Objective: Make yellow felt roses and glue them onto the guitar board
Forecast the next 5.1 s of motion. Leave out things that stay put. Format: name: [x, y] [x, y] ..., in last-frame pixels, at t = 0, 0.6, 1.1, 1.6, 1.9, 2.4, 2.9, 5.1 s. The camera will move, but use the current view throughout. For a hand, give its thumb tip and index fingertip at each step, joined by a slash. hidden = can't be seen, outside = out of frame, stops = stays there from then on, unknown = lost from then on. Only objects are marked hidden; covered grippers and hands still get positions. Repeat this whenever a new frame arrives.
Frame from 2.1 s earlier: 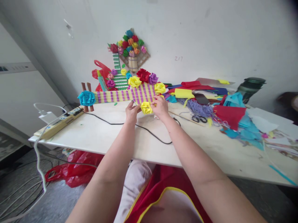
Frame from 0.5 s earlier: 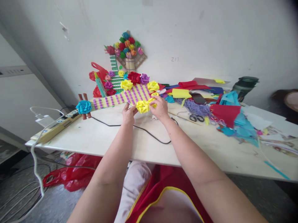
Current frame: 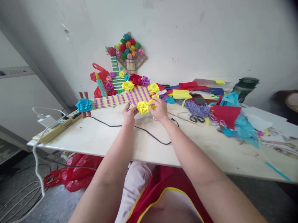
flower-decorated yellow and purple guitar board: [129, 97] [127, 99] [127, 97] [126, 98] [125, 98] [124, 100] [119, 105] [107, 108]
left hand: [138, 106]/[133, 104] [132, 107]/[130, 106] [134, 106]/[131, 102] [134, 105]/[129, 103] [132, 106]/[126, 103] [132, 107]/[125, 104] [128, 108]/[121, 108] [145, 102]/[146, 103]
right hand: [151, 108]/[149, 107] [161, 102]/[159, 102] [164, 102]/[163, 101] [166, 103]/[163, 102] [166, 104]/[163, 102] [167, 105]/[164, 104] [168, 107]/[165, 105] [165, 106]/[164, 104]

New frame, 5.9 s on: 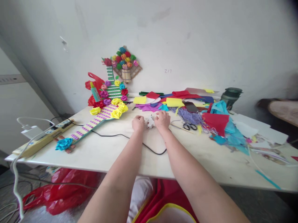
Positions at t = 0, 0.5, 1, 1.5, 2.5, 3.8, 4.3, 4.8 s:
white hot glue gun: [151, 123] [151, 123] [151, 123] [151, 123] [151, 123] [147, 121] [131, 119] [132, 120]
left hand: [141, 118]/[143, 118] [140, 121]/[144, 120] [140, 121]/[143, 120] [139, 120]/[143, 120] [143, 113]/[144, 115] [130, 111]/[129, 106] [146, 109]/[146, 107] unknown
right hand: [158, 117]/[156, 114] [160, 117]/[158, 114] [161, 117]/[159, 114] [162, 117]/[159, 114] [167, 112]/[165, 110] [150, 122]/[152, 120] [139, 121]/[138, 118] [158, 115]/[155, 112]

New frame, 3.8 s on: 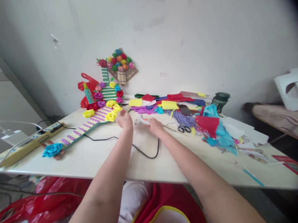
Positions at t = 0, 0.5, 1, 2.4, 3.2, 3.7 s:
white hot glue gun: [143, 124] [127, 122] stops
long yellow felt sheet: [169, 105] [169, 105] [169, 105] [167, 108] [156, 123] [159, 124]
left hand: [126, 114]/[125, 109] [142, 111]/[142, 109] unknown
right hand: [146, 125]/[147, 123] [135, 124]/[134, 121] [153, 118]/[151, 115] [169, 108]/[168, 104] [161, 117]/[159, 113] [167, 115]/[169, 115]

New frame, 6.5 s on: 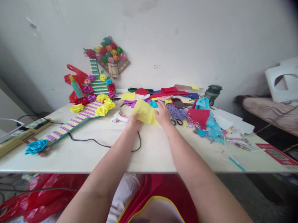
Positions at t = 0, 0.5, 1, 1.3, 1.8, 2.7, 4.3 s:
white hot glue gun: [119, 118] [119, 118] [119, 118] [119, 118] [114, 116] [113, 117] [116, 118]
long yellow felt sheet: [146, 112] [151, 115] [148, 117] [148, 117] [148, 117] [148, 117] [151, 115]
left hand: [139, 112]/[139, 108] [137, 115]/[135, 113] [131, 115]/[129, 114] [134, 117]/[131, 116] [123, 117]/[121, 113] [121, 122]/[121, 124] [143, 117]/[139, 118]
right hand: [156, 110]/[156, 103] [145, 121]/[148, 115] [145, 122]/[147, 116] [145, 122]/[146, 116] [145, 122]/[146, 116] [145, 122]/[146, 116] [144, 123]/[148, 114]

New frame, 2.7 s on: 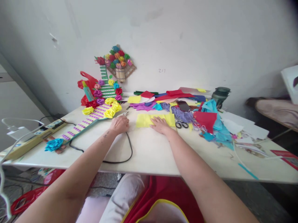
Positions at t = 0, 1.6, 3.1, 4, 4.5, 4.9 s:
black-handled scissors: [181, 125] [181, 125] [181, 125] [179, 120] [179, 114] [179, 108]
left hand: [127, 124]/[127, 126] [148, 119]/[144, 120] [147, 120]/[144, 120] [146, 119]/[143, 119] [146, 116]/[146, 114] [148, 116]/[147, 113]
right hand: [150, 125]/[151, 119] [149, 125]/[153, 116] [193, 113]/[194, 110] [176, 120]/[178, 117] unknown

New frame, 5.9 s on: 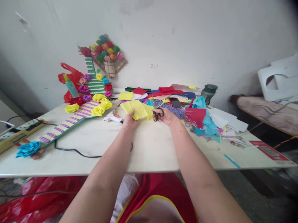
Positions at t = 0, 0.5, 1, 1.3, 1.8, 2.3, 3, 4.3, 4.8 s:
long yellow felt sheet: [138, 110] [136, 110] [138, 110] [139, 110] [142, 110] [144, 110] [140, 109] [132, 106] [131, 106]
black-handled scissors: [156, 112] [157, 113] [154, 110] [155, 111] [160, 108] [159, 107] [155, 108] [156, 116] [155, 120]
left hand: [135, 110]/[134, 105] [133, 109]/[131, 104] [138, 110]/[137, 106] [139, 111]/[138, 106] [137, 109]/[136, 107] [139, 113]/[138, 108] [140, 109]/[139, 109] [130, 108]/[129, 105] [130, 108]/[128, 105]
right hand: [152, 109]/[154, 111] [152, 112]/[154, 113] [147, 112]/[152, 109] [149, 110]/[154, 109] [155, 108]/[160, 106] [153, 108]/[158, 106] [149, 111]/[154, 107] [154, 116]/[155, 118] [152, 123]/[155, 124]

